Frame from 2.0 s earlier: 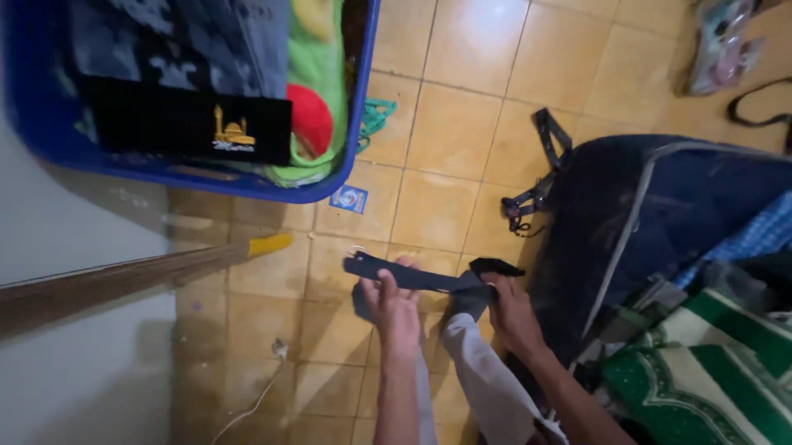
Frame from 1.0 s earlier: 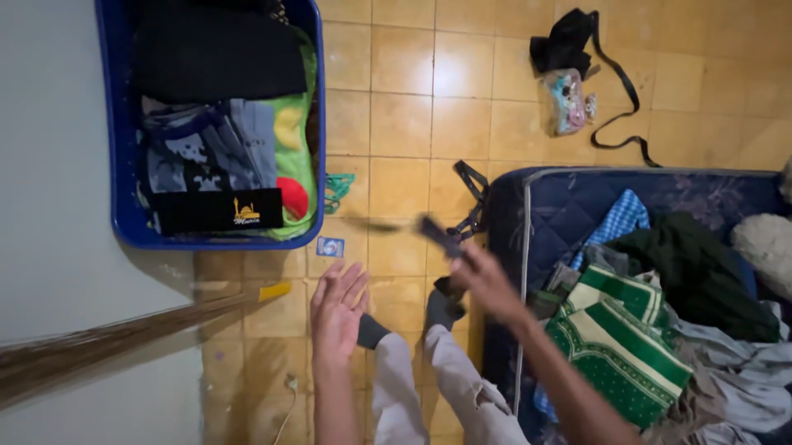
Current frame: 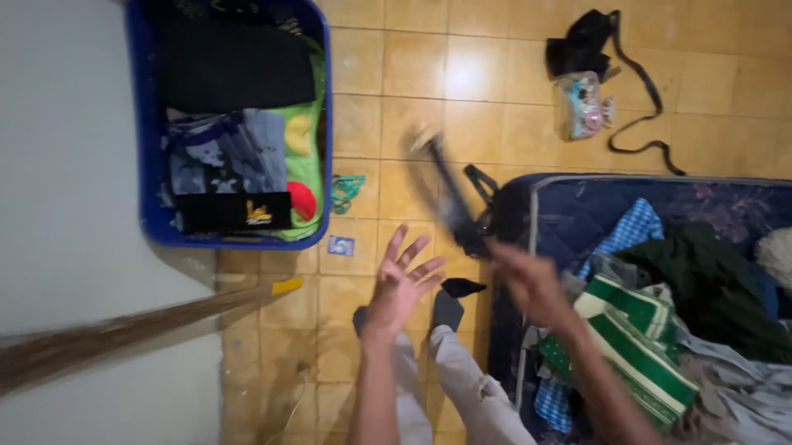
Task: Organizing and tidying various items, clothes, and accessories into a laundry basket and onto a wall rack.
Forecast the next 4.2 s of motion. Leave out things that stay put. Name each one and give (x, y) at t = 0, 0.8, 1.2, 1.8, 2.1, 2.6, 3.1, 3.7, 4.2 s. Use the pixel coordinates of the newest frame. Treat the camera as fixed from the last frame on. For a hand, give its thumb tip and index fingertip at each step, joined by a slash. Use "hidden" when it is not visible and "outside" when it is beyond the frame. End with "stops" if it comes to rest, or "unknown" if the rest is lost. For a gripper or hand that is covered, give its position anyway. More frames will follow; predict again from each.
black belt with ring buckle: (455, 204) (267, 270) (13, 316) hidden hidden hidden hidden outside outside
left hand: (390, 267)/(402, 230) (229, 255)/(283, 276) outside/(59, 289) outside unknown
right hand: (508, 269)/(496, 248) (348, 274)/(335, 249) (2, 307)/(1, 235) unknown

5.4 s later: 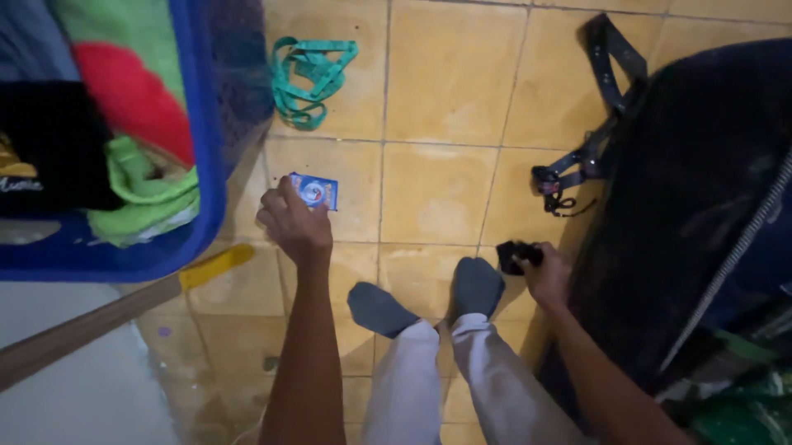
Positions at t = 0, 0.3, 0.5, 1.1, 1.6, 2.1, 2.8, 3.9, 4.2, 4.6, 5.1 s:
black glove: (517, 256) (498, 216) (464, 201) (454, 200) (431, 196) (390, 192) outside outside stops
black printed lanyard: (606, 105) (606, 105) (606, 105) (606, 105) (606, 105) (606, 105) (606, 105) (507, 217) outside hidden hidden
string of dark beads: (567, 205) (567, 205) (567, 205) (567, 205) (567, 205) (567, 205) (567, 205) (586, 258) outside hidden hidden
left hand: (324, 206)/(289, 179) (365, 214)/(356, 205) (453, 197)/(447, 190) (402, 184)/(426, 180) (340, 176)/(365, 198) (295, 180)/(332, 168) (110, 99)/(127, 125) (598, 297)/(569, 231) outside unknown
right hand: (518, 259)/(534, 249) (495, 222)/(513, 209) (473, 212)/(485, 190) (548, 164)/(549, 168) (545, 179)/(559, 126) (494, 180)/(529, 101) (549, 192)/(567, 167) (598, 272)/(591, 245) outside/(741, 434) unknown

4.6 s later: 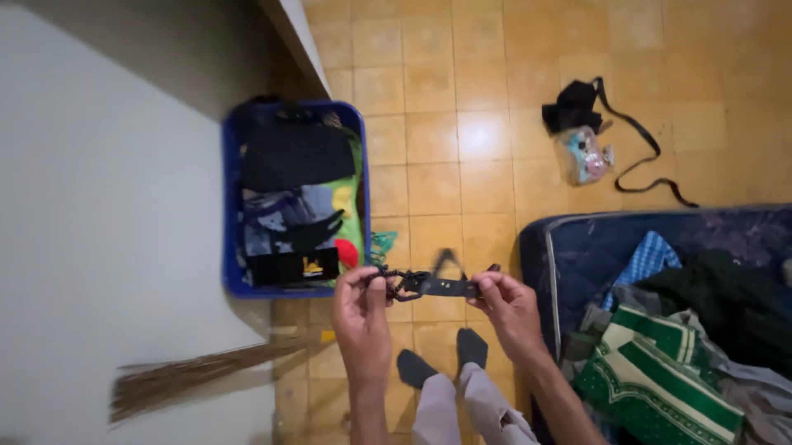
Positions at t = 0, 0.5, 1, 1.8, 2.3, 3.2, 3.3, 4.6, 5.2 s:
black printed lanyard: (445, 282) (501, 245) (523, 214) outside hidden hidden hidden hidden hidden
string of dark beads: (398, 286) (234, 295) (159, 264) (318, 147) (27, 207) (233, 218) (109, 101) hidden hidden
left hand: (379, 279)/(376, 271) (249, 301)/(247, 280) (279, 305)/(229, 243) (511, 351)/(437, 210) unknown
right hand: (488, 280)/(477, 275) (579, 222)/(572, 214) (559, 162)/(547, 110) unknown

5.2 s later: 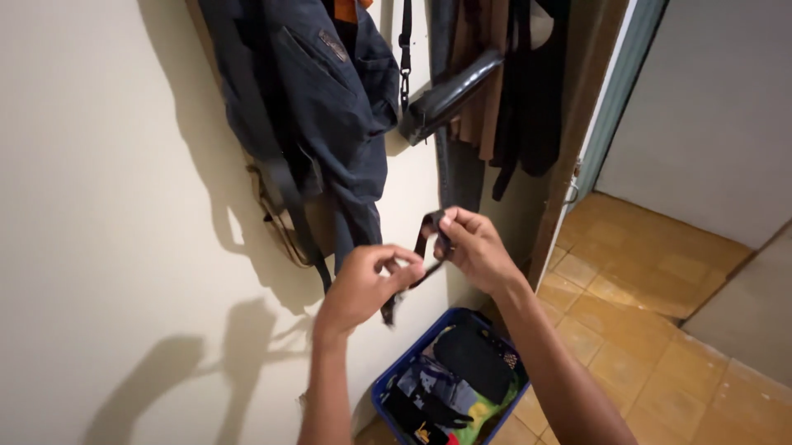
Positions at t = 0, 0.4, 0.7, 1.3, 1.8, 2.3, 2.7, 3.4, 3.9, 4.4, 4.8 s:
black printed lanyard: (423, 253) (428, 245) (373, 188) (299, 49) (290, 61) (200, 33) (200, 33) (200, 33) (200, 33) (200, 33) hidden
string of dark beads: hidden (216, 364) hidden hidden hidden (150, 161) (204, 131) (249, 51) (269, 55) (263, 65) hidden
left hand: (424, 271)/(418, 264) (272, 231)/(274, 227) (301, 173)/(292, 177) (258, 147)/(211, 105) (258, 155)/(215, 113) (213, 74)/(211, 51) (230, 119)/(247, 95) (199, 141)/(151, 103) (225, 160)/(172, 117) (175, 128)/(113, 79) (321, 278)/(287, 261)
right hand: (441, 226)/(436, 232) (427, 190)/(415, 189) (365, 110)/(365, 93) outside (256, 12)/outside (218, 161)/(217, 152) (299, 65)/(273, 69) (310, 3)/outside outside unknown

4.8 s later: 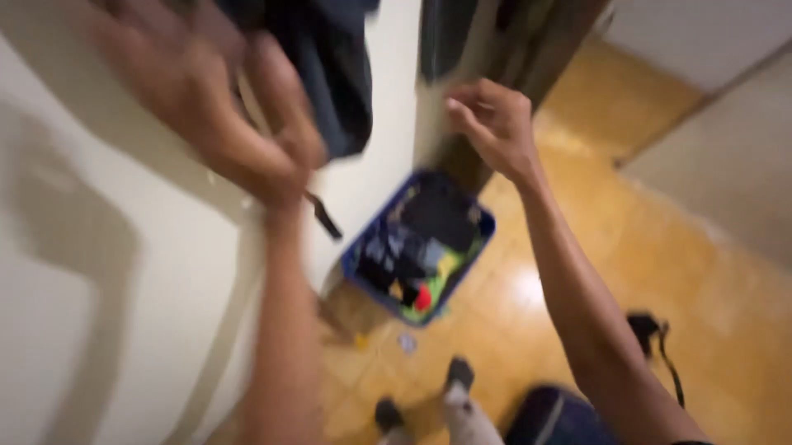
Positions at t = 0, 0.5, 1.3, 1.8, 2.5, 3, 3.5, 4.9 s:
blue trading card: (407, 342) (407, 342) (407, 342) (455, 316) (432, 355) (418, 342) stops
small black-headed pin: hidden hidden hidden hidden (463, 319) (455, 325) (447, 331) hidden
left hand: (268, 79)/(205, 49) (400, 361)/(395, 359) (425, 336)/(420, 326) (433, 339)/(430, 333) (428, 350)/(426, 349) (433, 337)/(432, 337) (442, 334)/(444, 336) (448, 326)/(450, 327)
right hand: (452, 107)/(449, 103) (547, 351)/(537, 340) (461, 321)/(468, 309) (463, 320)/(464, 318) (470, 333)/(471, 328) (467, 323)/(467, 320) (453, 331)/(450, 329) (454, 327)/(456, 320)

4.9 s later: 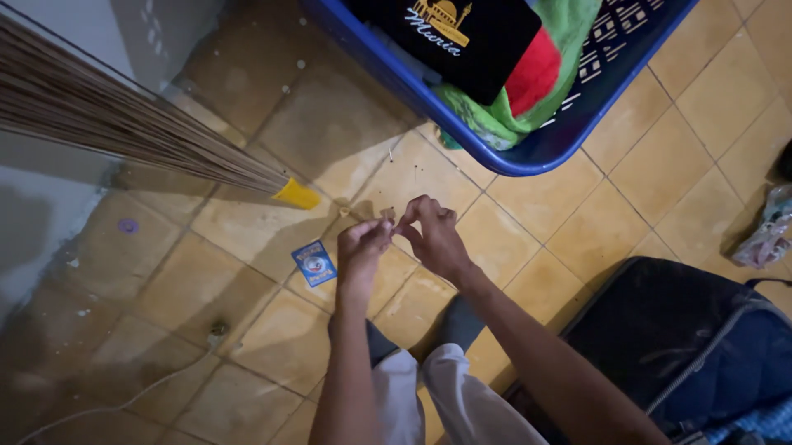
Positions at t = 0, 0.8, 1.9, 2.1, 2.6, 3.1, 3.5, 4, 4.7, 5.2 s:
blue trading card: (314, 263) (327, 259) (324, 259) (326, 260) (330, 262) (333, 264) (334, 256) (335, 252) (331, 252) (250, 311)
small black-headed pin: (392, 152) (392, 152) (392, 152) (392, 152) (392, 152) (392, 152) (392, 152) (392, 152) (348, 241) (293, 352)
left hand: (387, 224)/(392, 223) (363, 236)/(360, 234) (381, 221)/(379, 213) (381, 221)/(379, 216) (376, 223)/(380, 217) (377, 229)/(377, 229) (378, 229)/(380, 231) (378, 232)/(379, 231) (366, 237)/(367, 236) (295, 329)/(299, 321)
right hand: (400, 228)/(409, 214) (424, 212)/(417, 199) (386, 213)/(383, 214) (386, 214)/(382, 216) (387, 235)/(379, 223) (440, 167)/(437, 164) (428, 156)/(432, 156) (416, 145)/(417, 138) (410, 148)/(416, 148) (306, 335)/(309, 323)

